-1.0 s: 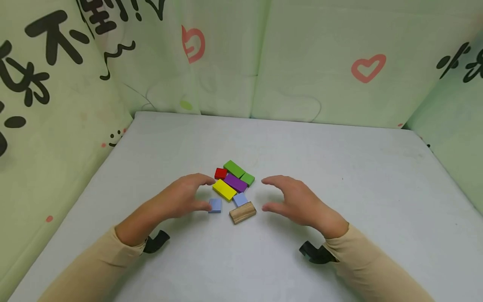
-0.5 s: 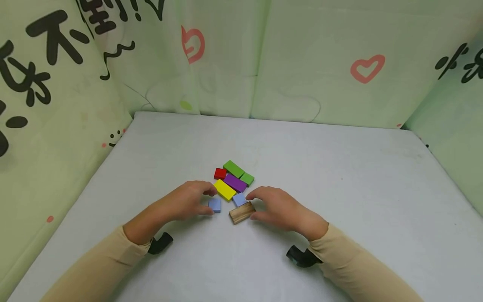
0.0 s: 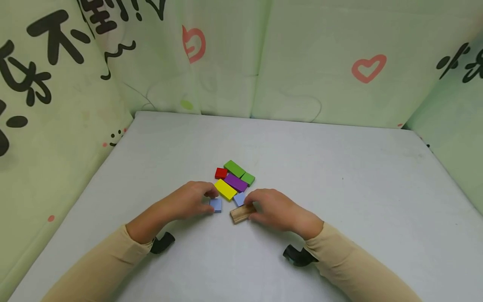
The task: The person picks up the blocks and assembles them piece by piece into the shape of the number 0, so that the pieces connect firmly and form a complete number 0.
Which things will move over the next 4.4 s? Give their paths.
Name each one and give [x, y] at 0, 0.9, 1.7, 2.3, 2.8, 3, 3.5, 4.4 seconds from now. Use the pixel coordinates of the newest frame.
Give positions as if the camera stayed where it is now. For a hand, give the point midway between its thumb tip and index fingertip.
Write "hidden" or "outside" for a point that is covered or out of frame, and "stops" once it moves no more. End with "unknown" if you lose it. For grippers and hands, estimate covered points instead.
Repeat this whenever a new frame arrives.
natural wood rectangular block: [242, 213] [242, 218] [236, 225] [230, 231] [227, 233] [226, 230] [224, 229] [220, 227]
right hand: [255, 209] [252, 215] [248, 222] [242, 228] [238, 230] [237, 229] [236, 228] [231, 227]

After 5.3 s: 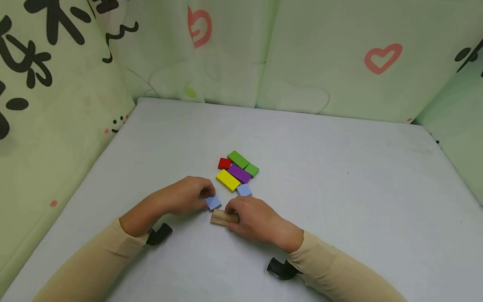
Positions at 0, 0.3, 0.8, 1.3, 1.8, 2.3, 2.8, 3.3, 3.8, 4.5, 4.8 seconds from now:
right hand: [235, 219] [235, 219] [236, 218] [236, 218] [236, 218] [236, 218] [237, 216] [252, 195] stops

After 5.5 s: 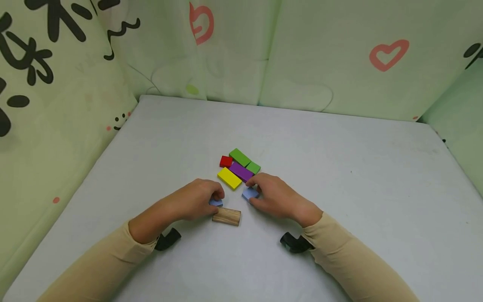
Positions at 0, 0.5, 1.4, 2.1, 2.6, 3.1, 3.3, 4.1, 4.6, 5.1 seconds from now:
light blue square block: [250, 194] [250, 197] [247, 205] stops
right hand: [254, 192] [254, 195] [252, 203] [249, 205] [249, 205] [249, 205] [249, 204] [249, 204] [249, 204] [249, 191]

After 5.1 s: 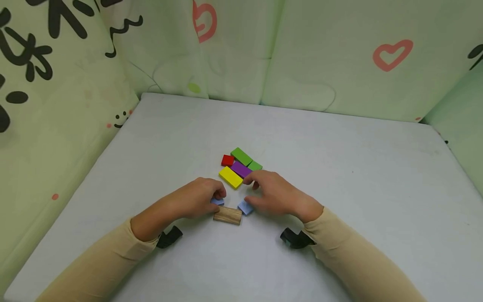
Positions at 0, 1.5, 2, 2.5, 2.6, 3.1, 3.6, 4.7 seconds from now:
yellow rectangular block: [231, 177] [230, 179] [232, 179] [234, 178] [234, 178] [235, 178] [238, 176] [261, 180]
right hand: [251, 190] [238, 176] [238, 177] [242, 176] [242, 176] [242, 175] [246, 173] [268, 178]

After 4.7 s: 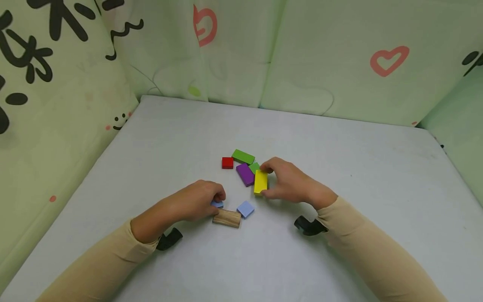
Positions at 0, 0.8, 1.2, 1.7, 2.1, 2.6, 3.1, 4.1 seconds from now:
yellow rectangular block: [260, 183] [258, 189] [255, 189] [254, 189] stops
right hand: [267, 181] [265, 186] [262, 187] [260, 187] stops

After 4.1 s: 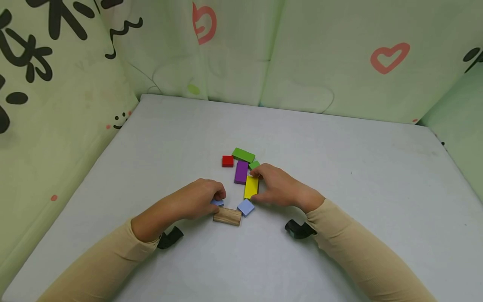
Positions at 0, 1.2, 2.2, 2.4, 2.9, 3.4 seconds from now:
small green square block: [254, 165] [255, 166] [245, 164] [243, 164] [248, 164] [251, 166]
right hand: [257, 185] [261, 164] [250, 162] [249, 163] [253, 162] [257, 164]

